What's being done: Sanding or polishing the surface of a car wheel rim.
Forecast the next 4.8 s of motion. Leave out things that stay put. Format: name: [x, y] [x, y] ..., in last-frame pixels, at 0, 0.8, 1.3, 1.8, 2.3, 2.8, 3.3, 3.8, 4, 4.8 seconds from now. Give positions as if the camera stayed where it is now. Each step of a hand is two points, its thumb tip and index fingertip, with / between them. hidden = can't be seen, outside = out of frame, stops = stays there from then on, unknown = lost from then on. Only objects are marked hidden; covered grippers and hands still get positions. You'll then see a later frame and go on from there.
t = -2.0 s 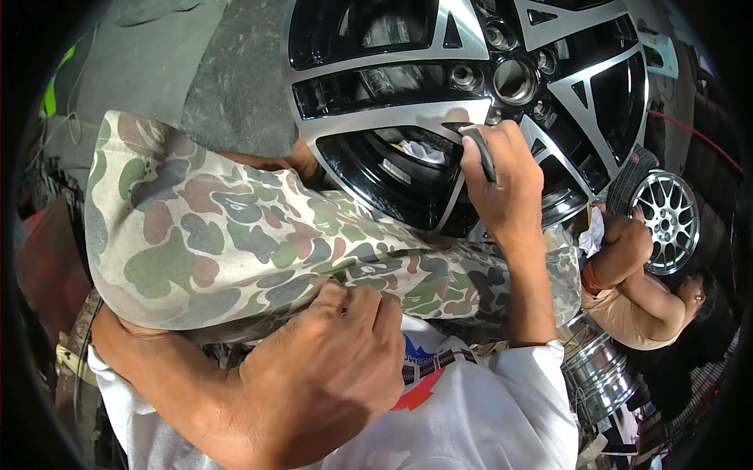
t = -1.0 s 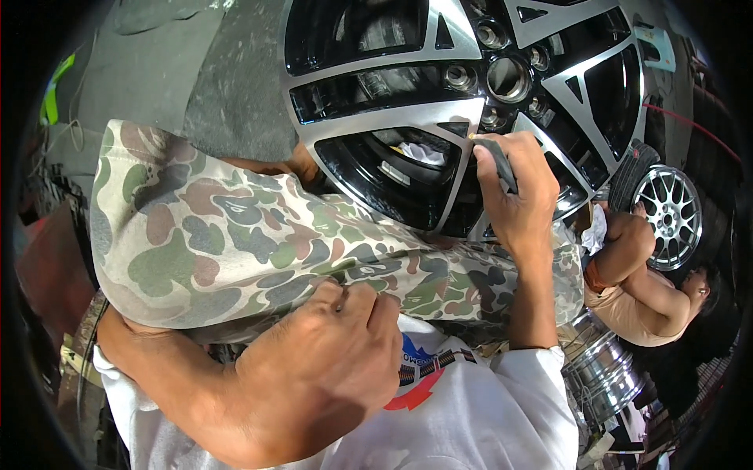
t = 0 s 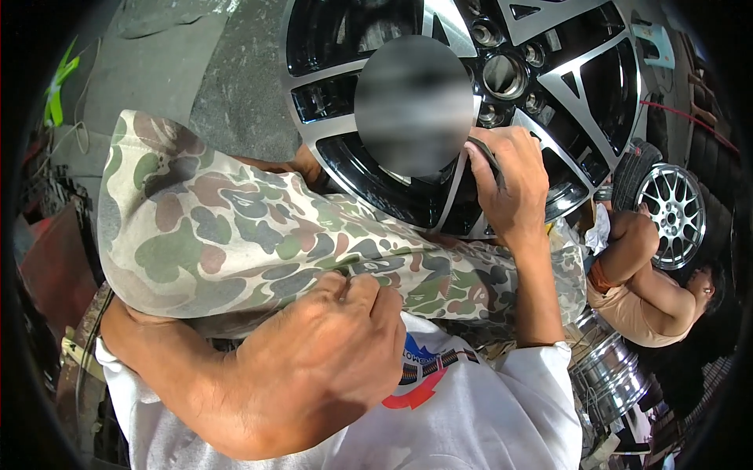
folded gray sandpaper with yellow core: [489, 160] [467, 147] [460, 139] [473, 240] [468, 262] [477, 256] [474, 303] [471, 167] [476, 145] [466, 137]
left hand: [360, 352]/[358, 328] [365, 355]/[361, 329] [366, 354]/[360, 328] [405, 324]/[411, 266] [442, 277]/[454, 241] [462, 273]/[464, 249] [444, 320]/[466, 304] [395, 257]/[406, 215] [393, 301]/[398, 256] [386, 323]/[394, 277]
right hand: [470, 151]/[471, 136] [457, 146]/[455, 124] [450, 139]/[453, 120] [446, 241]/[468, 234] [447, 282]/[457, 268] [457, 266]/[486, 255] [451, 318]/[472, 295] [463, 188]/[469, 171] [471, 146]/[470, 132] [465, 140]/[459, 124]

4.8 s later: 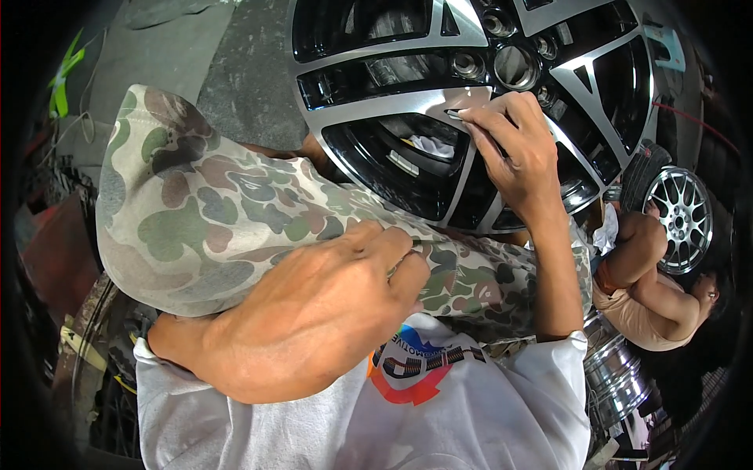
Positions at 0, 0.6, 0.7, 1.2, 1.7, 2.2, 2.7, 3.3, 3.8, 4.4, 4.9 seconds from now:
folded gray sandpaper with yellow core: [480, 129] [481, 128] [482, 128] [481, 128] [486, 129] [489, 131] [484, 129] [489, 130] [499, 137] [500, 137] [490, 132]
left hand: [394, 316]/[404, 269] [393, 322]/[401, 281] [393, 323]/[401, 282] [394, 326]/[402, 285] [394, 328]/[403, 284] [395, 331]/[403, 288] stops

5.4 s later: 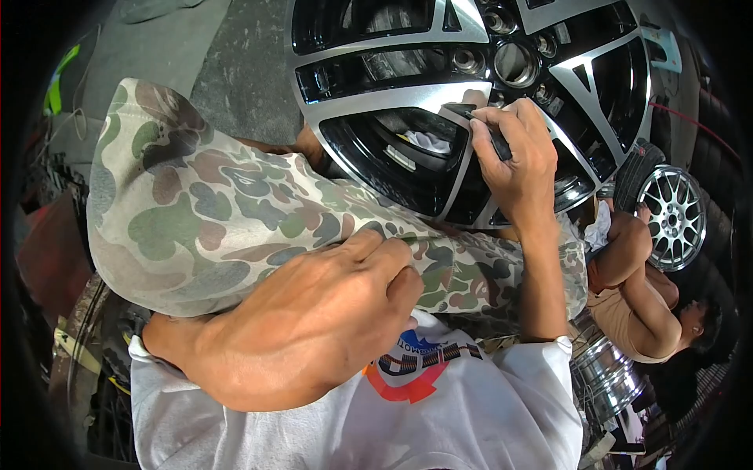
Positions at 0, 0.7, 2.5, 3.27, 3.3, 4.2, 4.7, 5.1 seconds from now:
folded gray sandpaper with yellow core: [497, 137] [508, 154] [489, 147] [515, 152] [513, 152] [511, 161] [446, 252] [456, 271]
left hand: [388, 334]/[393, 292] [390, 341]/[395, 297] [392, 338]/[394, 294] [387, 344]/[394, 298] [388, 343]/[395, 297] [388, 331]/[396, 279] [425, 279]/[435, 232] [417, 263]/[404, 249]
right hand: [476, 128]/[482, 117] [490, 133]/[495, 124] [476, 128]/[485, 122] [494, 132]/[499, 123] [492, 132]/[497, 123] [488, 156]/[505, 145] [431, 261]/[437, 250] [437, 296]/[466, 271]

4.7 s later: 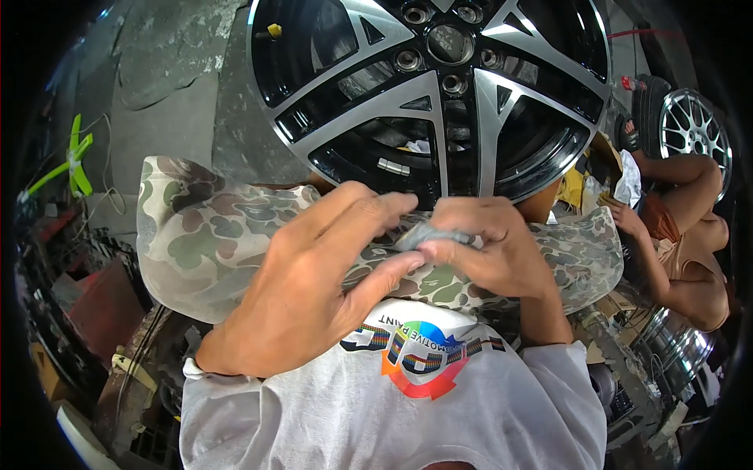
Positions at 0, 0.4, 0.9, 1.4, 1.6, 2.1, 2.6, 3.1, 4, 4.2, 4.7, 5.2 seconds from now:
folded gray sandpaper with yellow core: [435, 239] [432, 250] [472, 218] [508, 167] [513, 158] [490, 142] [447, 134] [446, 133] [444, 124] [445, 124] [460, 122] [467, 133]
left hand: [406, 264]/[400, 218] [392, 250]/[377, 239] [429, 256]/[421, 250] [426, 155]/[424, 127] [418, 147]/[420, 118] [413, 143]/[425, 108] [427, 224]/[432, 213] [441, 256]/[441, 245] [445, 278]/[446, 267] [440, 286]/[441, 277] stops
right hand: [422, 250]/[428, 239] [420, 277]/[441, 248] [476, 212]/[489, 205] [515, 150]/[498, 143] [501, 154]/[495, 145] [468, 137]/[469, 120] [437, 136]/[436, 112] [439, 140]/[437, 111] [436, 122]/[437, 109] [436, 124]/[438, 111] [445, 120]/[449, 112] [448, 129]/[446, 115]

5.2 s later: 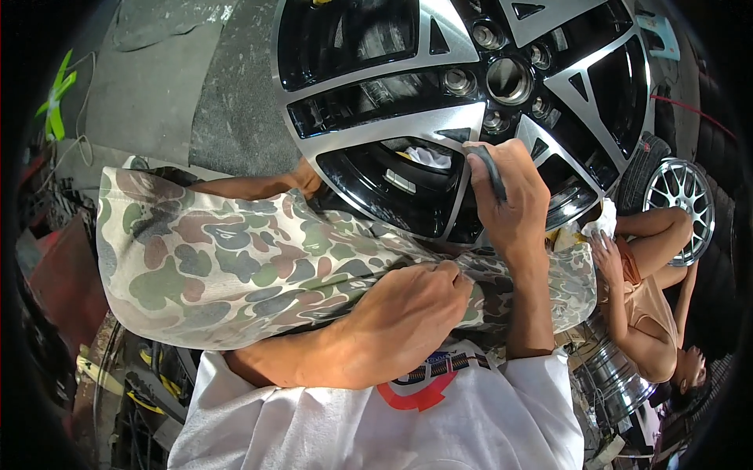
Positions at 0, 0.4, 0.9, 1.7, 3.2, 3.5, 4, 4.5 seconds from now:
folded gray sandpaper with yellow core: [491, 172] [480, 164] [479, 160] [470, 152] [499, 221] [509, 168] [505, 166] [499, 168]
left hand: [431, 319]/[437, 305] [431, 320]/[436, 303] [435, 322]/[439, 308] [435, 327]/[438, 313] [466, 227]/[481, 203] [454, 241]/[462, 214] [466, 285]/[456, 269] [466, 292]/[456, 275]
right hand: [472, 161]/[475, 146] [465, 156]/[469, 139] [465, 153]/[467, 136] [459, 146]/[462, 132] [479, 229]/[488, 206] [490, 162]/[495, 152] [478, 150]/[485, 139] [478, 153]/[480, 140]

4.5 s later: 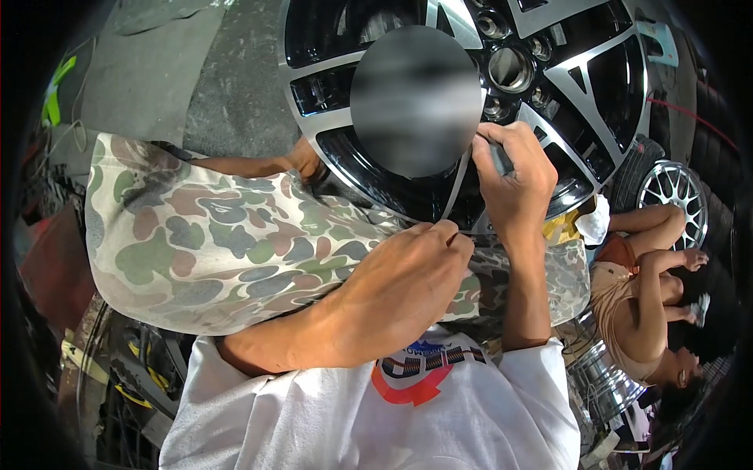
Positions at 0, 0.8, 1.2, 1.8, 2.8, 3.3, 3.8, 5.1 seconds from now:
folded gray sandpaper with yellow core: [499, 154] [498, 150] [497, 151] [505, 153] [498, 144] [486, 137] [494, 143] [474, 149]
left hand: [465, 277]/[455, 260] [461, 281]/[451, 267] [462, 283]/[452, 268] [462, 285]/[450, 272] [461, 289]/[449, 277] [459, 290]/[450, 278] [457, 292]/[449, 278] [458, 296]/[449, 279]

